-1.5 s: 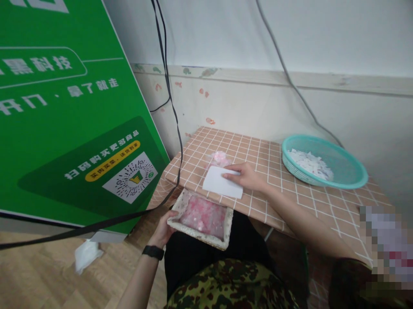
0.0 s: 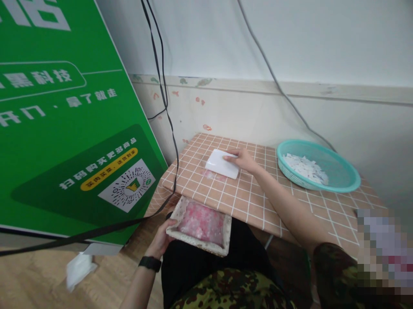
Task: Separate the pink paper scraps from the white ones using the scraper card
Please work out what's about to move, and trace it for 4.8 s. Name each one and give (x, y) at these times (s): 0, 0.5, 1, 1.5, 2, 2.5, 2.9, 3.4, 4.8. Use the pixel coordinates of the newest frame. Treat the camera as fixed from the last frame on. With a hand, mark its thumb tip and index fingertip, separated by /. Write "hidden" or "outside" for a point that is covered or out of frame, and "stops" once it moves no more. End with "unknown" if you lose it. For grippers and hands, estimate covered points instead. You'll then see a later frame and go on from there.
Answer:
white plastic scraper card: (223, 164) (233, 157) (231, 162) (231, 160) (228, 161) (240, 157) (247, 166) (249, 185) (231, 191)
right hand: (226, 157)/(223, 156) (235, 152)/(233, 149) (232, 155)/(231, 154) (233, 155)/(232, 153) (230, 156)/(228, 154) (242, 153)/(241, 151) (249, 159)/(247, 157) (256, 176)/(253, 173) (235, 183)/(230, 178)

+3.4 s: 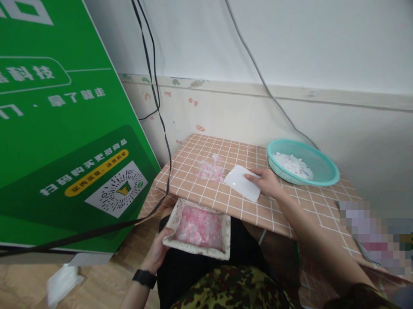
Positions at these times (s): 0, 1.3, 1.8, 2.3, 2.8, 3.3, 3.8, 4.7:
white plastic scraper card: (243, 183) (225, 189) (225, 186) (235, 179) (222, 192) (222, 182) (216, 195) (230, 176)
right hand: (248, 174)/(246, 171) (229, 181)/(225, 177) (228, 179)/(224, 175) (238, 172)/(236, 169) (225, 183)/(220, 179) (225, 174)/(221, 171) (221, 186)/(215, 182) (234, 167)/(231, 167)

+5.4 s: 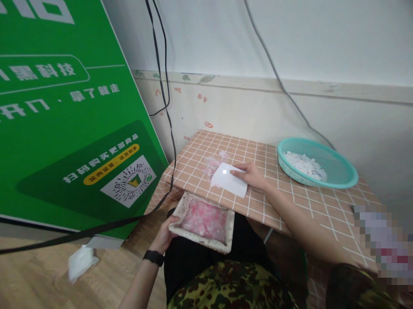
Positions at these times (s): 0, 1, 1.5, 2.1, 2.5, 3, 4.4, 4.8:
white plastic scraper card: (230, 179) (225, 175) (218, 176) (220, 182) (248, 164) (240, 172) (218, 192) (242, 152)
small pile of pink paper scraps: (214, 164) (211, 166) (222, 157) (217, 161) (216, 163) stops
right hand: (234, 171)/(230, 170) (229, 168)/(225, 166) (222, 168)/(218, 167) (224, 172)/(219, 170) (252, 154)/(251, 156) (242, 164)/(242, 165) (222, 178)/(220, 179) (250, 144)/(250, 142)

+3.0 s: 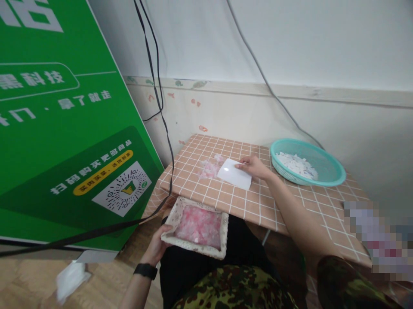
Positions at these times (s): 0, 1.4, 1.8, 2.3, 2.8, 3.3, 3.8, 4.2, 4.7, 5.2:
white plastic scraper card: (235, 174) (214, 196) (237, 155) (222, 158) (231, 170) (223, 163) (240, 175) (238, 182) (237, 184) (220, 195)
right hand: (237, 166)/(237, 167) (218, 182)/(216, 183) (244, 146)/(244, 145) (224, 158)/(221, 154) (235, 166)/(231, 163) (224, 159)/(220, 157) (245, 165)/(243, 164) (244, 171)/(242, 171) (240, 174)/(239, 176) (224, 183)/(221, 185)

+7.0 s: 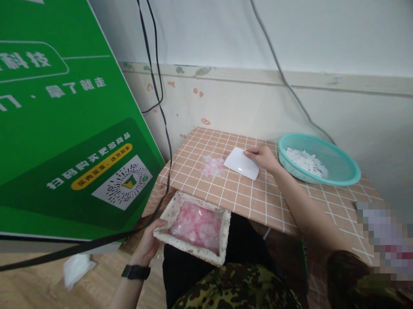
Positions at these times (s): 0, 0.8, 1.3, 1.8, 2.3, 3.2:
white plastic scraper card: (242, 163) (236, 177) (235, 174) (232, 174) (233, 177) (219, 180)
small pile of pink paper scraps: (213, 167) (211, 168) (210, 170) (209, 169) (208, 169) (204, 165)
right hand: (245, 154)/(243, 155) (238, 165)/(237, 168) (235, 164)/(233, 166) (235, 163)/(232, 165) (235, 167)/(232, 168) (223, 169)/(220, 169)

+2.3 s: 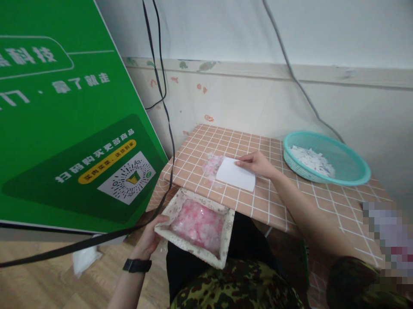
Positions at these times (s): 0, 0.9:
white plastic scraper card: (236, 174) (222, 177)
right hand: (238, 164)/(235, 165) (226, 166)/(223, 166)

